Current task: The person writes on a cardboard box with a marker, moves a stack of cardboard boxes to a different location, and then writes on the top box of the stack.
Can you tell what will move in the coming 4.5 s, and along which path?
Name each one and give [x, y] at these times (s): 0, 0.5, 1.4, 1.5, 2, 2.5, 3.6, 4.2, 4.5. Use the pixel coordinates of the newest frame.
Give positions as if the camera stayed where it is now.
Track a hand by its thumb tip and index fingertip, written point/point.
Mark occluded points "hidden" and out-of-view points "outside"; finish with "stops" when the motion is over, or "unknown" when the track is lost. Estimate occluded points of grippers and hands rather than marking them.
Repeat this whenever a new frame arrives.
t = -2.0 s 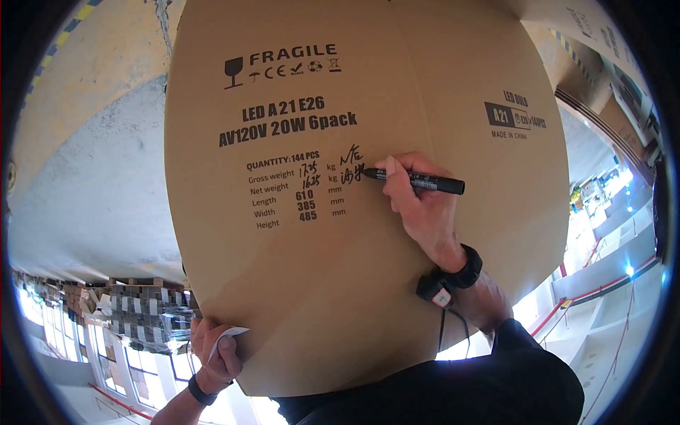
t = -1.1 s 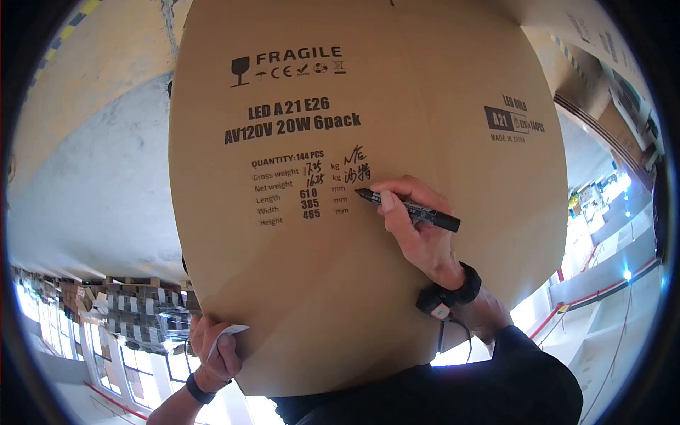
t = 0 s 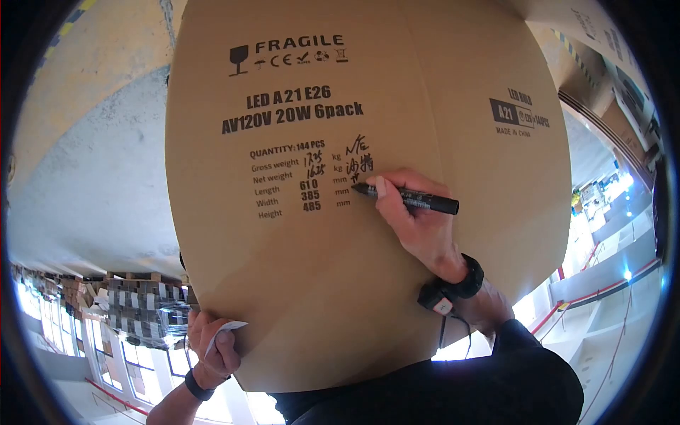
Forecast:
black marker pen: [407, 198] [412, 197] [426, 185] [423, 186] [426, 189] [428, 190] [433, 191] [441, 184] [441, 185]
right hand: [381, 183]/[380, 185] [388, 182]/[381, 184] [398, 172]/[395, 177] [397, 174]/[394, 177] [400, 175]/[394, 180] [404, 174]/[397, 178] [409, 175]/[402, 180] [419, 166]/[411, 174] [421, 167]/[412, 176]

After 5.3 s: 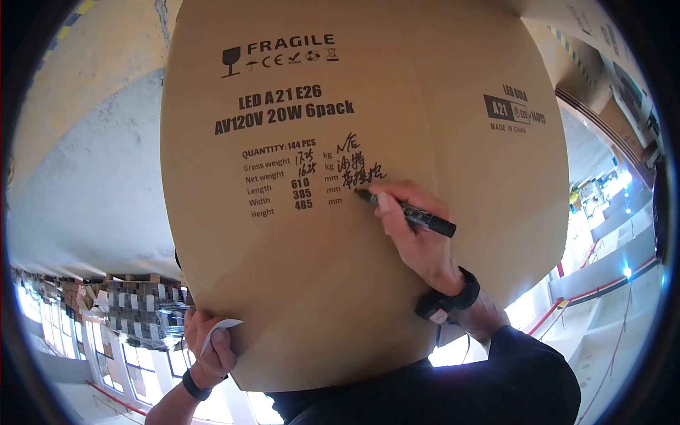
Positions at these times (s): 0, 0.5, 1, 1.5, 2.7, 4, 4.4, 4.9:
black marker pen: [408, 211] [416, 207] [423, 205] [485, 347] hidden outside [481, 403] [492, 404]
small white paper note: [220, 328] [221, 327] [219, 327] outside hidden hidden hidden hidden
stack of flattened cardboard boxes: [372, 184] [373, 185] [376, 185] [432, 268] hidden [544, 411] [477, 369] [464, 352]
left hand: [219, 330]/[225, 321] [219, 329]/[226, 323] [215, 329]/[220, 324] outside unknown
right hand: [380, 204]/[378, 199] [388, 197]/[387, 199] [398, 191]/[391, 193] [460, 358]/[468, 335] unknown

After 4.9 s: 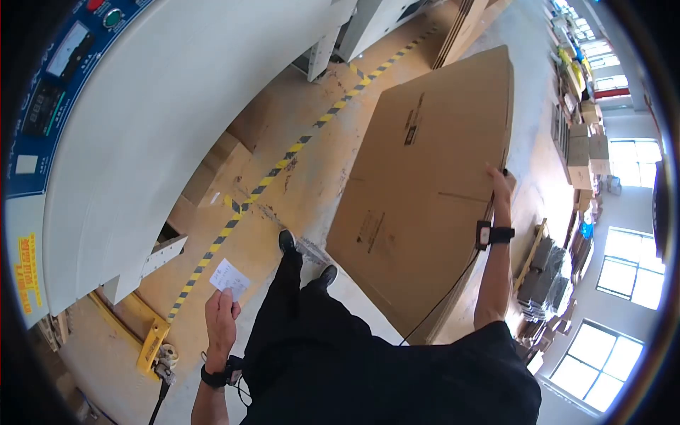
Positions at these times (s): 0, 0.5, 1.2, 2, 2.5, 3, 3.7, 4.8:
black marker pen: [505, 173] [456, 206] hidden hidden [477, 57] [507, 29] [339, 137] [340, 190]
small white paper note: [229, 279] [280, 264] [293, 288] [278, 285] [297, 289] [315, 291] [311, 271] [332, 243]
stack of flattened cardboard boxes: [422, 186] [392, 186] [391, 157] [397, 138] [385, 141] [375, 136] [344, 161] [329, 189]
left hand: [226, 289]/[233, 307] [276, 273]/[283, 285] [295, 286]/[301, 281] [279, 281]/[291, 282] [293, 305]/[302, 303] [321, 288]/[330, 287] [316, 274]/[323, 280] [330, 245]/[333, 249]
right hand: [489, 164]/[490, 168] [437, 200]/[440, 198] [470, 127]/[466, 131] [483, 91]/[486, 90] [468, 58]/[470, 57] [502, 29]/[501, 24] [333, 141]/[330, 149] [335, 196]/[336, 198]

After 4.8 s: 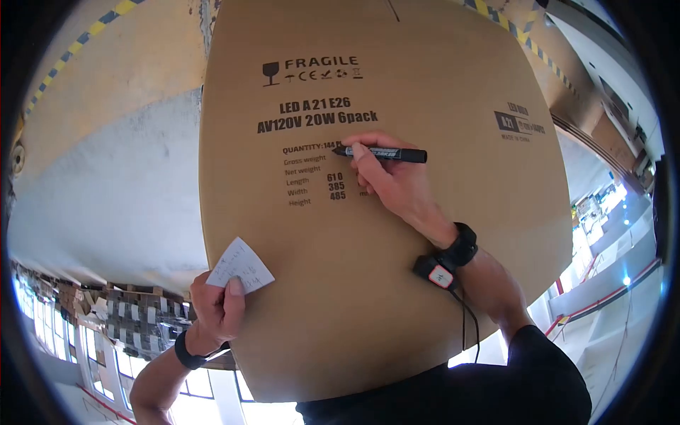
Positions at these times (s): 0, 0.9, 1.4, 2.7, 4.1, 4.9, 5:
black marker pen: [380, 153] [382, 151] [388, 147] [388, 163] [422, 152] [414, 142] [416, 144]
small white paper note: [240, 267] [238, 270] [238, 270] [237, 269] [276, 245] [265, 236] [265, 235]
stack of flattened cardboard boxes: [388, 191] [382, 188] [377, 188] [380, 184] [416, 182] [408, 173] [409, 171]
left hand: [232, 279]/[234, 289] [234, 285]/[236, 284] [233, 286]/[235, 277] [233, 283]/[234, 284] [264, 259]/[261, 270] [258, 248]/[257, 271] [259, 246]/[258, 269]
right hand: [353, 151]/[349, 152] [355, 149]/[352, 157] [364, 140]/[359, 152] [363, 155]/[356, 160] [404, 141]/[394, 143] [391, 139]/[387, 147] [394, 139]/[390, 145]

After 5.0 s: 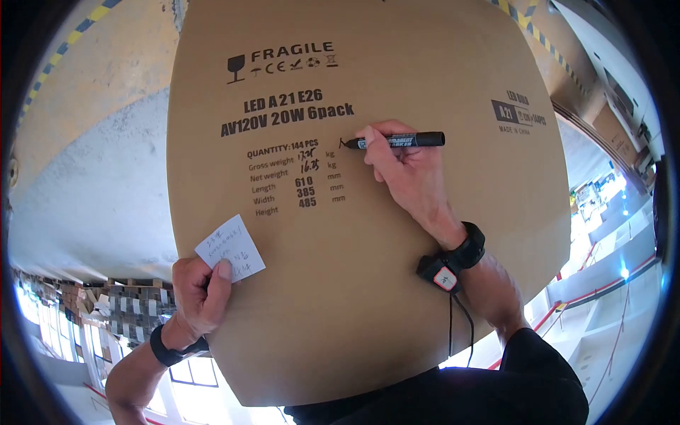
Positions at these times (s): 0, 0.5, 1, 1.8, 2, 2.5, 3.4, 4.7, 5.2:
black marker pen: [395, 141] [404, 135] [408, 137] [428, 146] [396, 159] [399, 154] [412, 151] [421, 154] [408, 186]
right hand: [368, 136]/[364, 143] [378, 127]/[373, 136] [384, 127]/[375, 136] [395, 137]/[385, 138] [368, 154]/[361, 155] [371, 148]/[366, 156] [384, 141]/[380, 152] [392, 144]/[388, 158] [378, 180]/[373, 173]

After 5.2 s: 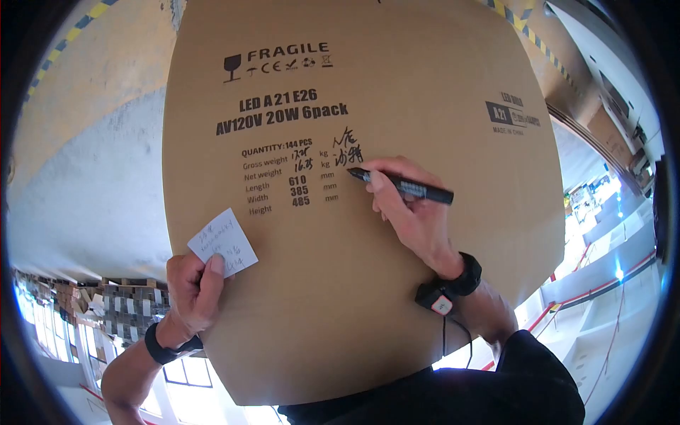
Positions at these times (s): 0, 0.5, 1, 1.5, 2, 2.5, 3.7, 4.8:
black marker pen: [402, 185] [394, 179] [398, 180] [398, 181] [406, 173] [409, 171] [417, 173] [423, 168]
right hand: [372, 179]/[367, 172] [368, 174]/[363, 171] [367, 174]/[363, 174] [370, 173]/[365, 175] [378, 166]/[372, 170] [384, 162]/[379, 168] [394, 161]/[387, 167] [401, 155]/[392, 159]

